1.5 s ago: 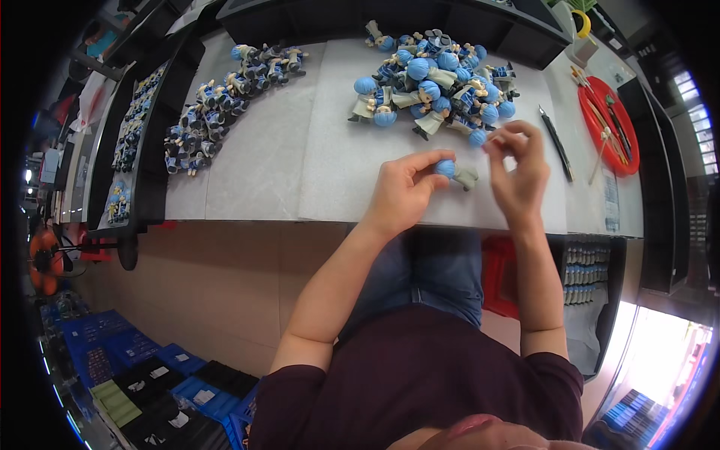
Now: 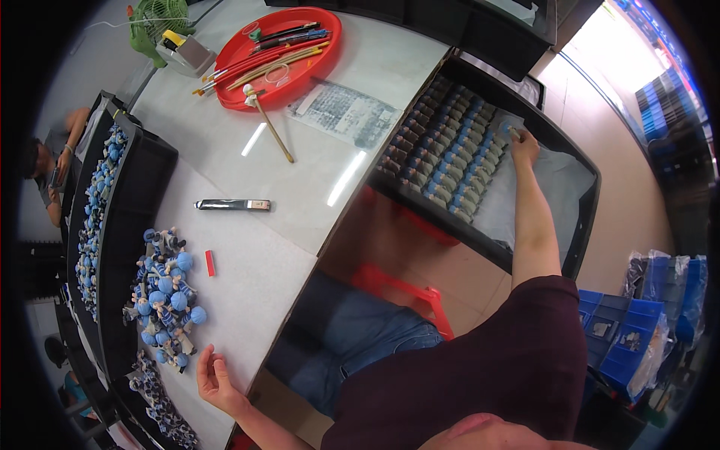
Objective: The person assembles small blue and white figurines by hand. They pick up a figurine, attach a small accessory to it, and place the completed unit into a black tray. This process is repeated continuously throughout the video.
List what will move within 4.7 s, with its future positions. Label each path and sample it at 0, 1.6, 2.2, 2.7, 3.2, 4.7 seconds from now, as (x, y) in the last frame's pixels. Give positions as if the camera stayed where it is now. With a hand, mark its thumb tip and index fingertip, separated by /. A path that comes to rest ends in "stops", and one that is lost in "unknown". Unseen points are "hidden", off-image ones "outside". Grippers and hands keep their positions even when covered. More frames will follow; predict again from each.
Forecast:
left hand: (218, 361)/(206, 349) (204, 358)/(200, 339) (193, 363)/(190, 342) (195, 363)/(189, 345) (196, 363)/(189, 345) (202, 362)/(189, 344)
right hand: (514, 135)/(519, 131) (207, 355)/(170, 346) (226, 359)/(207, 340) unknown

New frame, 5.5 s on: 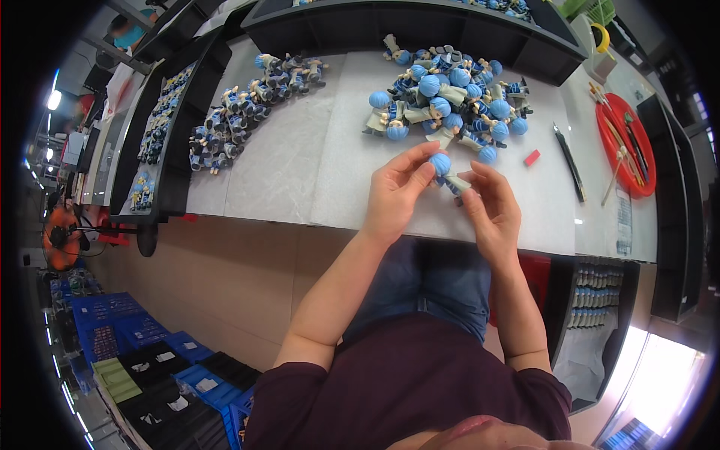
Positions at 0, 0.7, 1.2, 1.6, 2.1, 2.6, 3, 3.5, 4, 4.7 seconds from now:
left hand: (430, 166)/(435, 144) (434, 161)/(441, 151) (428, 160)/(442, 149) (426, 157)/(440, 148) (426, 156)/(440, 148) (425, 156)/(437, 145) (430, 159)/(440, 148) (437, 161)/(446, 152) (439, 184)/(451, 154) (441, 189)/(454, 157)
right hand: (464, 194)/(473, 164) (469, 195)/(467, 171) (470, 187)/(461, 176) (454, 203)/(456, 181) (444, 211)/(451, 183) (452, 202)/(451, 180) (447, 207)/(450, 181) (453, 199)/(464, 166) (452, 198)/(462, 167) (454, 198)/(462, 176)

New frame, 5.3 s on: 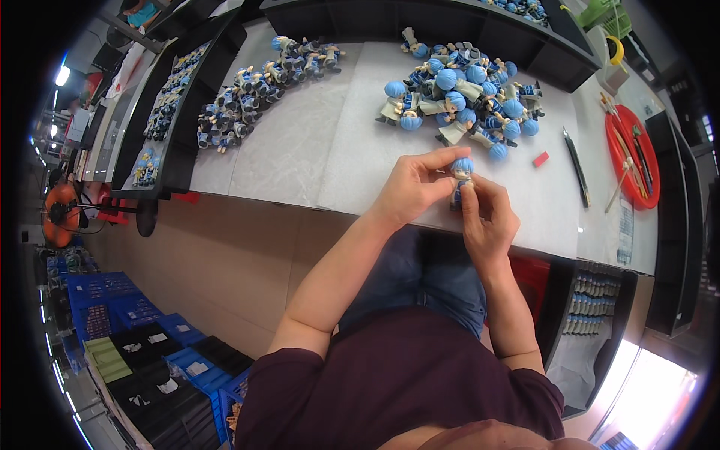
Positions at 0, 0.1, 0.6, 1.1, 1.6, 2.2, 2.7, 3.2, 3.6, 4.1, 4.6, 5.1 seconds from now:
left hand: (452, 183)/(466, 152) (454, 183)/(465, 150) (453, 180)/(459, 162) (457, 185)/(462, 175) (454, 184)/(462, 178) (451, 186)/(459, 181) (451, 178)/(455, 168) (444, 170)/(449, 162) (445, 171)/(452, 162) (444, 173)/(451, 163) (452, 174)/(459, 146) (450, 187)/(456, 178)

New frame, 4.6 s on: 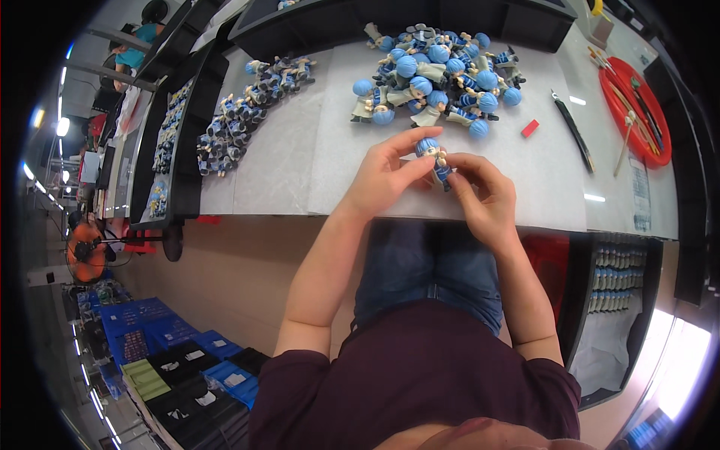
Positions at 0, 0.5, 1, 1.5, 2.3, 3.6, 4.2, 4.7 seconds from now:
blue-haired figurine: (434, 161) (437, 173) (435, 165) (435, 166) (425, 191) (431, 166) (375, 143) (324, 146)
left hand: (430, 160)/(436, 131) (430, 174)/(437, 164) (425, 163)/(431, 156) (426, 167)/(431, 157) (413, 201)/(417, 179) (419, 160)/(426, 154) (363, 127)/(370, 123) (313, 124)/(327, 119)
right hand: (452, 176)/(449, 157) (459, 171)/(453, 156) (451, 174)/(459, 144) (451, 178)/(461, 145) (437, 212)/(454, 181) (438, 182)/(449, 151) (434, 193)/(445, 163) (436, 190)/(446, 163)

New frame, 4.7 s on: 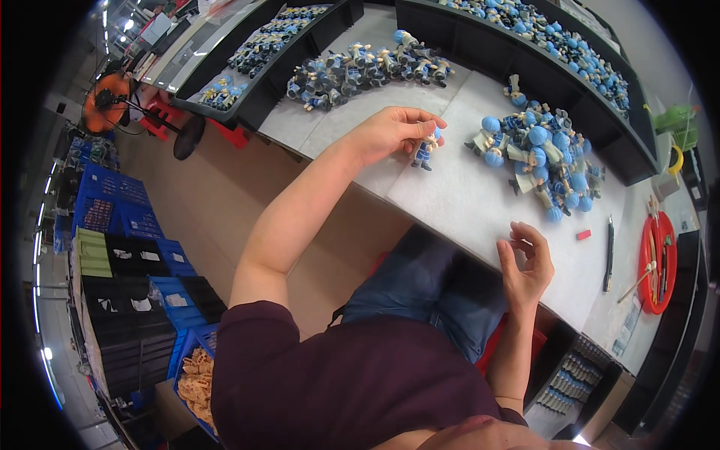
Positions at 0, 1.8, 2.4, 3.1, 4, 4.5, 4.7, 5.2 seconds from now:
blue-haired figurine: (426, 147) (381, 102) stops
blue-haired figurine: (525, 155) (525, 155) (525, 155) (536, 169) (523, 216) stops
left hand: (435, 125)/(445, 128) (402, 104)/(399, 91) (491, 126)/(485, 108) (535, 166)/(542, 150) (518, 195)/(525, 194) (515, 194)/(525, 194) (513, 188)/(524, 192) (517, 207)/(526, 191)
right hand: (501, 242)/(519, 226) (500, 243)/(518, 227) (497, 241)/(515, 226) (506, 239)/(523, 223) (514, 237)/(527, 214) (511, 238)/(529, 216) (511, 240)/(531, 218) (519, 244)/(544, 223)

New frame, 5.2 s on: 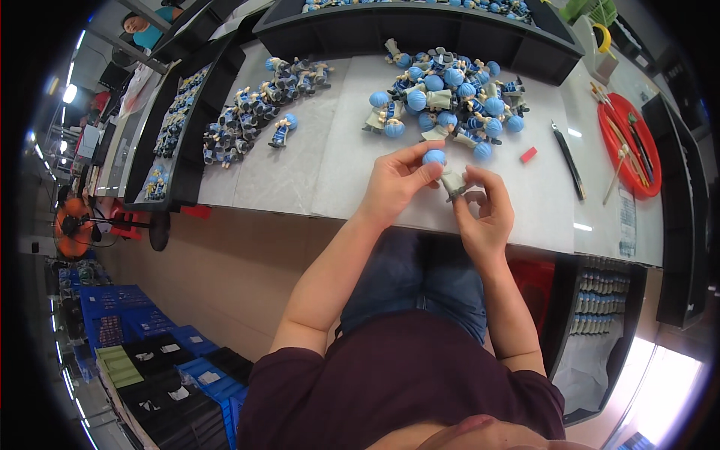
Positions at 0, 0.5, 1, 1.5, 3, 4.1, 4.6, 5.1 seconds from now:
blue-haired figurine: (443, 172) (444, 179) (439, 184) (444, 188) stops
small red eraser block: (528, 154) (528, 154) (531, 145) (526, 169) (469, 185) (473, 174) (465, 182) (462, 181)
left hand: (435, 164)/(441, 143) (438, 187)/(443, 159) (446, 190)/(441, 171) (447, 195)/(441, 179) (457, 198)/(447, 185) stops
right hand: (459, 196)/(472, 165) (514, 184)/(520, 165) (528, 154)/(535, 145) (526, 177)/(519, 160) (467, 183)/(483, 170) (468, 178)/(488, 174) (464, 181)/(481, 178) (465, 181)/(480, 177)

